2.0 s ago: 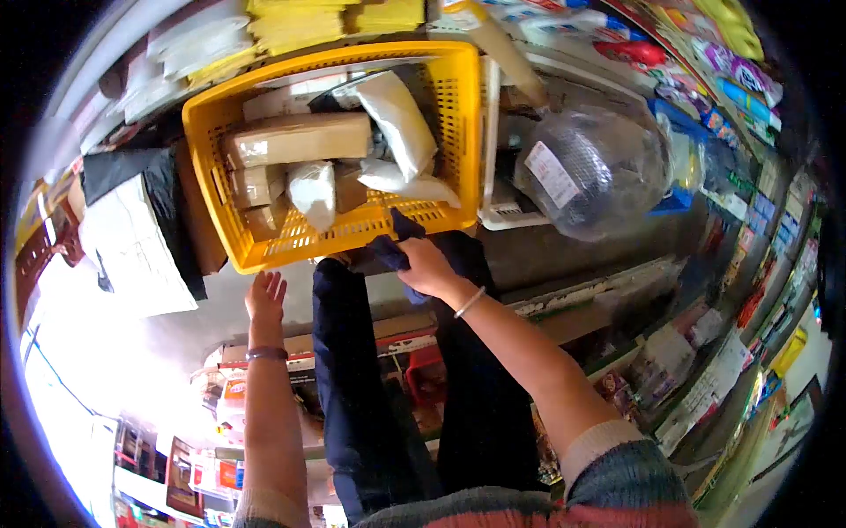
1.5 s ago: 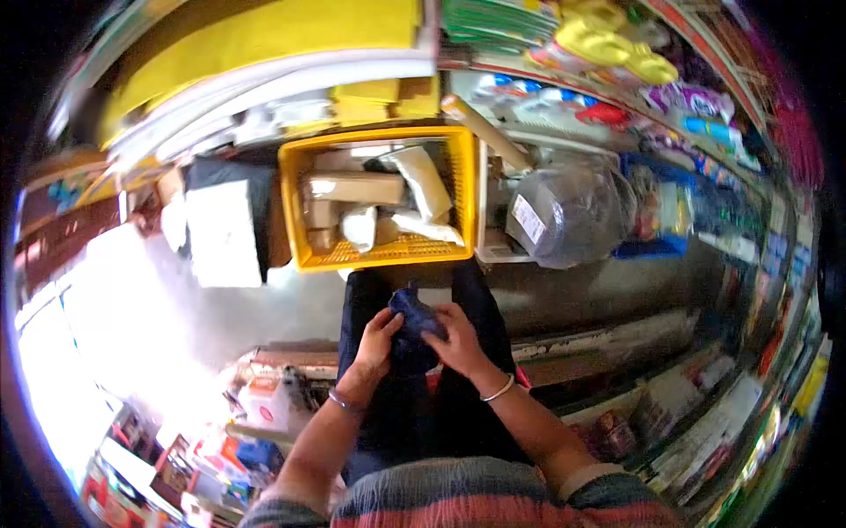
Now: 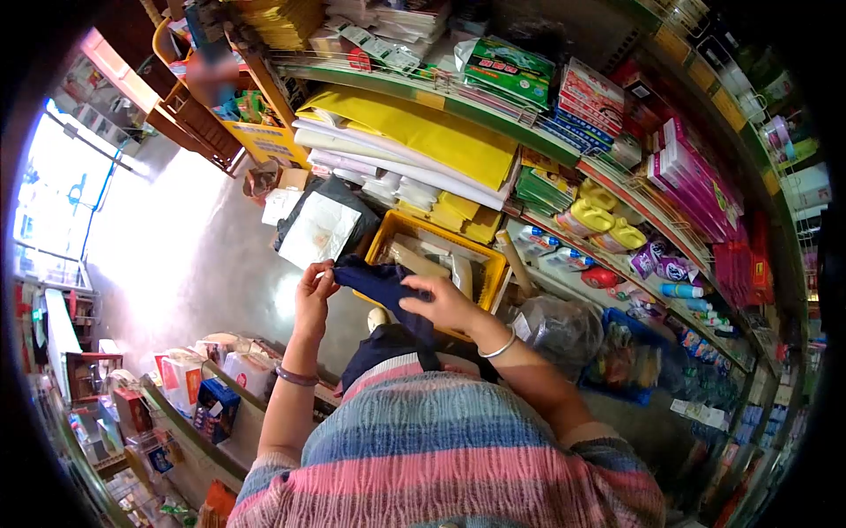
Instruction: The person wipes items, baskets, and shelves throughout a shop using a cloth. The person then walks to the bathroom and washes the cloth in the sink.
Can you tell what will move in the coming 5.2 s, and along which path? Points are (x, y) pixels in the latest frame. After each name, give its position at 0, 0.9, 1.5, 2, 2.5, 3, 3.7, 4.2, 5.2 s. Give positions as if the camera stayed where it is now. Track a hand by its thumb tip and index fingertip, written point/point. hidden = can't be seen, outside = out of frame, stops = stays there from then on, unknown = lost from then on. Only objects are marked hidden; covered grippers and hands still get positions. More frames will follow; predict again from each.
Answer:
dark blue cloth: (383, 285) (371, 258) (323, 241) (347, 263) (463, 249) (547, 301) (601, 291) (597, 174) (575, 299)
red and white mosquito coil box: (591, 92) (591, 92) (591, 92) (591, 92) (591, 92) (591, 92) (600, 95) (559, 190) (591, 101)
left hand: (329, 270)/(333, 268) (317, 288)/(336, 286) (329, 252)/(344, 248) (363, 281)/(378, 242) (445, 246)/(462, 259) (567, 87)/(546, 86) (574, 84)/(580, 84) (547, 208)/(565, 184) (558, 95)/(564, 98)
right hand: (402, 305)/(400, 290) (446, 190)/(440, 183) (301, 293)/(291, 272) (371, 260)/(378, 247) (451, 277)/(466, 238) (559, 307)/(565, 288) (611, 303)/(621, 285) (581, 175)/(591, 141) (593, 295)/(604, 283)

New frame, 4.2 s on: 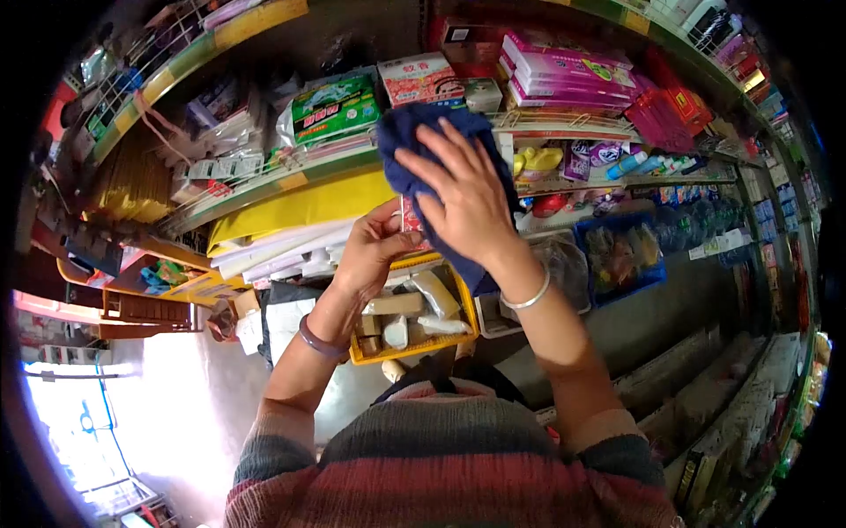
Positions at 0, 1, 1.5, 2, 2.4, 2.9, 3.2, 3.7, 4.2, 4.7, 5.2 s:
dark blue cloth: (436, 178) (515, 271) (545, 272) (561, 237) (566, 227) (532, 219) (534, 214) (461, 301) (333, 393) (219, 438) (181, 456)
red and white mosquito coil box: (426, 205) (408, 90) (413, 76) stops
left hand: (419, 237)/(422, 201) (370, 117)/(379, 113) (393, 82)/(395, 82) (412, 73)/(394, 54) (542, 89)/(539, 55) (550, 266)/(563, 225) (525, 274)/(534, 257) (474, 340)/(471, 329) (380, 407)/(378, 402) (245, 464)/(232, 453) (177, 449)/(170, 450)
right hand: (423, 192)/(408, 155) (530, 257)/(533, 238) (557, 263)/(557, 250) (577, 228)/(575, 214) (583, 215)/(581, 204) (557, 220)/(537, 216) (560, 198)/(530, 193) (467, 296)/(454, 285) (332, 395)/(314, 391) (207, 427)/(206, 425) (171, 447)/(178, 457)

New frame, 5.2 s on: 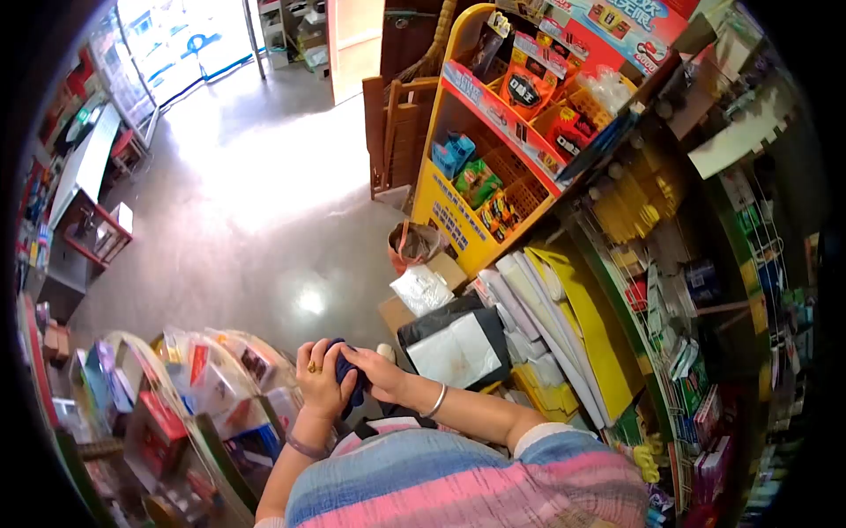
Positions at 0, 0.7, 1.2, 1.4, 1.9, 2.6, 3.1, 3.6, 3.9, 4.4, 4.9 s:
dark blue cloth: (346, 374) (256, 219) (161, 179) (147, 168) (116, 168) (85, 202) (64, 233) (52, 241) (48, 265) (35, 289) hidden
left hand: (359, 367)/(338, 343) (250, 208)/(255, 193) (142, 188)/(145, 181) (126, 191)/(127, 188) (102, 175)/(113, 171) (79, 210)/(83, 212) (61, 242)/(64, 245) (44, 251)/(46, 254) (44, 286)/(46, 286) (35, 302)/(36, 305) unknown
right hand: (344, 344)/(327, 353) (262, 200)/(252, 210) (172, 159)/(161, 170) (155, 151)/(148, 161) (113, 166)/(111, 175) (83, 194)/(84, 204) (64, 223)/(63, 228) (57, 235)/(55, 239) (48, 252)/(47, 260) (35, 275)/(34, 278) unknown

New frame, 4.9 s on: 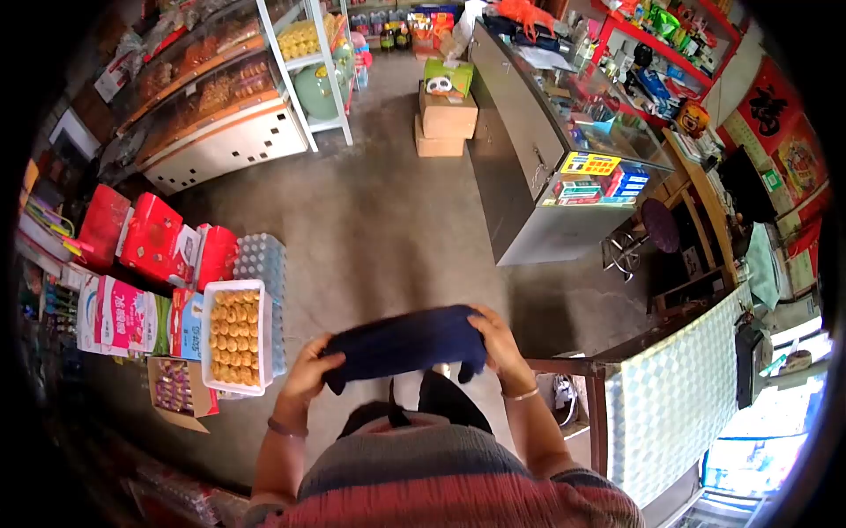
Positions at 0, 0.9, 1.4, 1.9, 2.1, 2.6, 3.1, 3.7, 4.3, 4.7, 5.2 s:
dark blue cloth: (403, 343) (291, 107) (311, 93) (257, 107) (229, 110) (200, 118) (155, 121) (111, 163) (93, 178) (82, 198) (84, 203)
left hand: (345, 356)/(347, 341) (280, 158)/(292, 165) (284, 97)/(297, 97) (229, 115)/(237, 114) (204, 119)/(210, 118) (179, 120)/(182, 121) (146, 135)/(147, 138) (111, 165)/(111, 165) (96, 180)/(95, 183) (81, 200)/(80, 203) (81, 214)/(80, 216)
right hand: (469, 318)/(458, 310) (288, 100)/(285, 102) (327, 76)/(323, 79) (272, 96)/(270, 101) (243, 98)/(241, 103) (217, 111)/(216, 117) (153, 111)/(152, 119) (109, 157)/(110, 164) (90, 173)/(90, 179) (81, 195)/(82, 198) (86, 190)/(88, 192)

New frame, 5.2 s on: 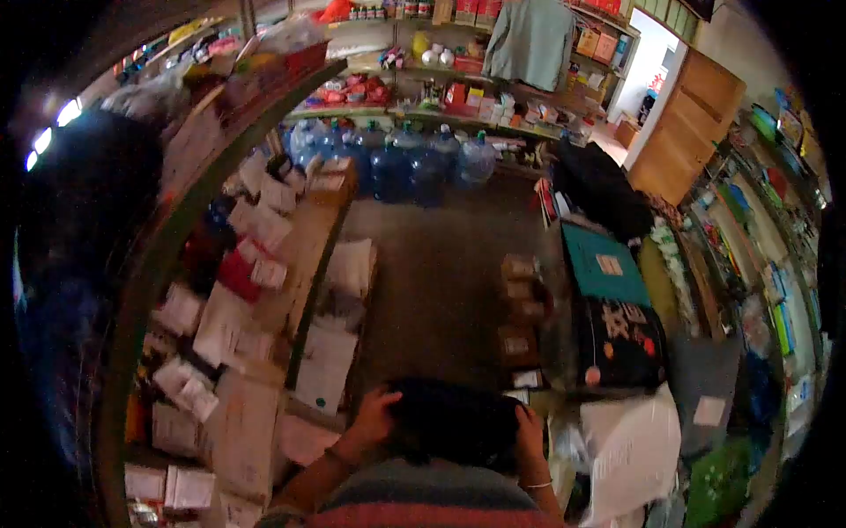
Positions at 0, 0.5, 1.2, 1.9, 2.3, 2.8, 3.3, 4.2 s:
dark blue cloth: (452, 421) (450, 217) (480, 126) (530, 99) (571, 111) (619, 126) (637, 127) (634, 106)
left hand: (397, 409)/(397, 393) (425, 206)/(425, 204) (458, 113)/(463, 118) (506, 94)/(507, 93) (553, 103)/(553, 104) (604, 118)/(604, 119) (625, 117)/(624, 118) (625, 93)/(624, 92)
right hand: (517, 407)/(513, 403) (485, 201)/(480, 203) (510, 128)/(506, 130) (556, 101)/(553, 102) (598, 119)/(597, 122) (642, 134)/(641, 135) (657, 136)/(657, 139) (646, 117)/(645, 119)

